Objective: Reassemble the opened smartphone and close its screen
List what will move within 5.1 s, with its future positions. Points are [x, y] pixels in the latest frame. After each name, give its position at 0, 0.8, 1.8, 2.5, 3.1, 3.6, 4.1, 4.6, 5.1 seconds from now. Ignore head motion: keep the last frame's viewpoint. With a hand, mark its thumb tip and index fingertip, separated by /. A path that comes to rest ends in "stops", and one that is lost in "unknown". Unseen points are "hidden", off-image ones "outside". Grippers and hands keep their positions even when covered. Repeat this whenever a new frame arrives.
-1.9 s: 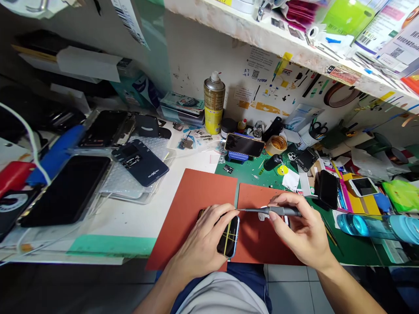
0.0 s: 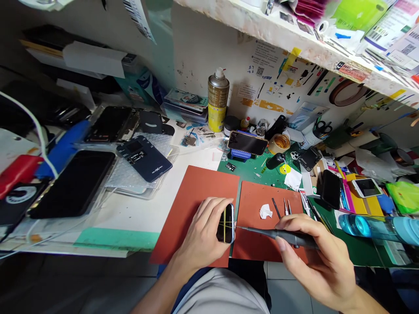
gray precision screwdriver: [282, 235] [277, 232] [276, 228] stops
right hand: [284, 241]/[284, 234] [284, 228]/[279, 217] [281, 228]/[277, 219] [280, 227]/[275, 219] [279, 227]/[275, 217] [279, 228]/[275, 218] [282, 228]/[275, 216] [278, 228]/[273, 217] [276, 227]/[273, 221]

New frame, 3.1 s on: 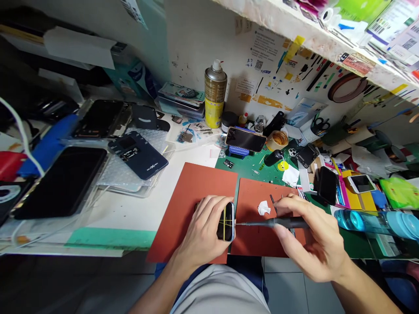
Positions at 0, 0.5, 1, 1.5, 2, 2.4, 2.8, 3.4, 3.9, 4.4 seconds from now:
smartphone wrapped in yellow rubber bands: [224, 222] [224, 221] [224, 221] [224, 221] [224, 221] [224, 221] [224, 221] [224, 221] [223, 220] [214, 222]
gray precision screwdriver: [276, 223] [276, 224] [277, 223] [277, 224] [277, 226] [276, 226] [276, 224] [277, 226] [326, 223] [305, 216]
left hand: [223, 221]/[234, 200] [223, 221]/[234, 200] [223, 221]/[234, 200] [223, 221]/[234, 200] [223, 221]/[234, 200] [223, 221]/[234, 200] [223, 221]/[234, 200] [223, 221]/[235, 200] [225, 217]/[232, 198] [224, 216]/[221, 199]
right hand: [279, 224]/[274, 214] [278, 224]/[275, 215] [281, 225]/[274, 213] [277, 224]/[273, 214] [275, 224]/[272, 218] [277, 226]/[272, 219] [278, 225]/[273, 215] [279, 224]/[270, 219] [314, 222]/[318, 210] [300, 216]/[300, 216]

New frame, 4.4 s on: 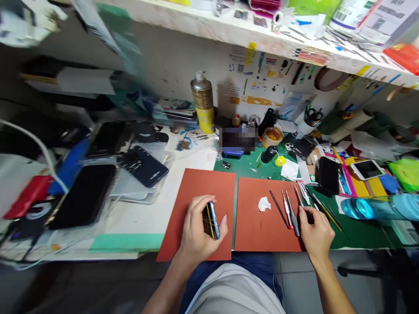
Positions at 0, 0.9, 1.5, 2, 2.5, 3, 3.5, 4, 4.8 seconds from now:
smartphone wrapped in yellow rubber bands: [210, 220] [208, 229] [207, 229] [218, 215] [219, 217] stops
gray precision screwdriver: [303, 208] [294, 208] [294, 208] [301, 206] [299, 204] [295, 225] [271, 221] [270, 221] [268, 226]
left hand: [221, 214]/[214, 198] [218, 222]/[210, 204] [216, 222]/[211, 204] [227, 212]/[222, 193] [228, 214]/[225, 195] [227, 215]/[227, 198] stops
right hand: [300, 208]/[302, 208] [218, 220]/[219, 227] [209, 235]/[212, 229] [301, 204]/[304, 207] [301, 206]/[302, 210] [301, 227]/[306, 220] [278, 224]/[283, 219] [276, 223]/[282, 219] [273, 237]/[268, 230]

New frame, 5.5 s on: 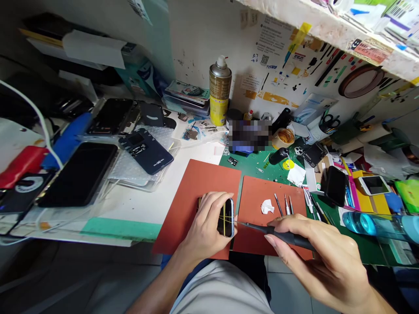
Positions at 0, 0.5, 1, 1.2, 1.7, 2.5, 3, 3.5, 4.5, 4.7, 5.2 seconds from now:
smartphone wrapped in yellow rubber bands: [225, 217] [225, 217] [228, 218] [226, 217] [226, 225] [227, 229] [230, 225] [209, 217] [211, 223] [210, 224] [212, 219]
gray precision screwdriver: [280, 234] [281, 234] [282, 237] [334, 215] [304, 214] stops
left hand: [228, 215]/[235, 196] [229, 214]/[236, 196] [230, 214]/[236, 196] [234, 213]/[236, 195] [235, 218]/[235, 202] [229, 220]/[237, 208] [233, 228]/[229, 208] [187, 205]/[219, 199] [193, 207]/[223, 205] [194, 208]/[221, 206] [195, 205]/[216, 199]
right hand: [278, 240]/[276, 236] [278, 240]/[277, 239] [290, 247]/[287, 238] [323, 221]/[330, 217] [297, 217]/[295, 216] [239, 225]/[230, 224] [242, 214]/[235, 214] [233, 239]/[223, 234] [245, 261]/[239, 262] [240, 275]/[230, 275] [265, 216]/[262, 207]

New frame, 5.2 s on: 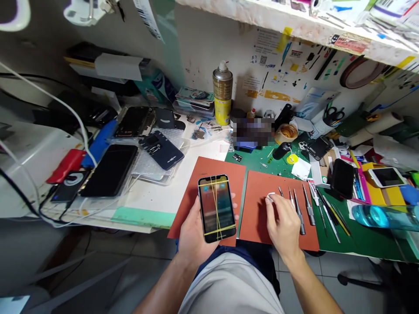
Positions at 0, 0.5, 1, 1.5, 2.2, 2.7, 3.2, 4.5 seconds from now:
smartphone wrapped in yellow rubber bands: [217, 208] [215, 209] [219, 215] [220, 211] [222, 209] [223, 209] [223, 207] [235, 224]
small crumpled white wipe: [270, 196] [257, 208] [235, 207] [239, 219] [243, 230] [240, 220] [248, 224] [253, 198]
left hand: [201, 195]/[221, 190] [202, 197]/[220, 192] [207, 200]/[225, 201] [206, 197]/[226, 196] [206, 196]/[228, 192] [208, 196]/[228, 195] [210, 195]/[228, 192] [222, 206]/[246, 213]
right hand: [267, 206]/[264, 197] [258, 206]/[255, 208] [239, 205]/[238, 210] [239, 213]/[237, 219] [244, 222]/[244, 227] [242, 216]/[243, 221] [252, 219]/[251, 220] [258, 194]/[258, 197]

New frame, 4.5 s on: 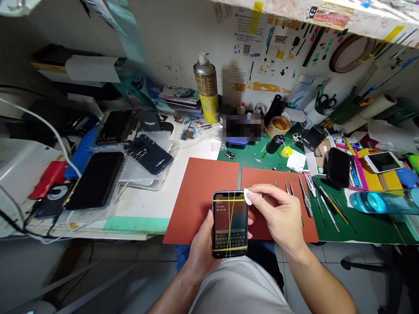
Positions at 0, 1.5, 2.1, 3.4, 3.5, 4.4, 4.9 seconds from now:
smartphone wrapped in yellow rubber bands: [230, 224] [209, 210] [220, 222] [221, 224] [222, 223] [223, 224] [220, 219]
small crumpled white wipe: [247, 196] [235, 225] [232, 209] [236, 218] [237, 215] [250, 185] [250, 185]
left hand: [215, 207]/[242, 211] [187, 199]/[205, 189] [199, 207]/[219, 198] [203, 206]/[224, 200] [204, 206]/[224, 200] [204, 207]/[222, 196] [199, 202]/[226, 197]
right hand: [249, 192]/[250, 196] [231, 221]/[231, 224] [227, 204]/[231, 206] [234, 208]/[233, 211] [234, 207]/[233, 210] [230, 205]/[233, 202] [271, 178]/[274, 173]

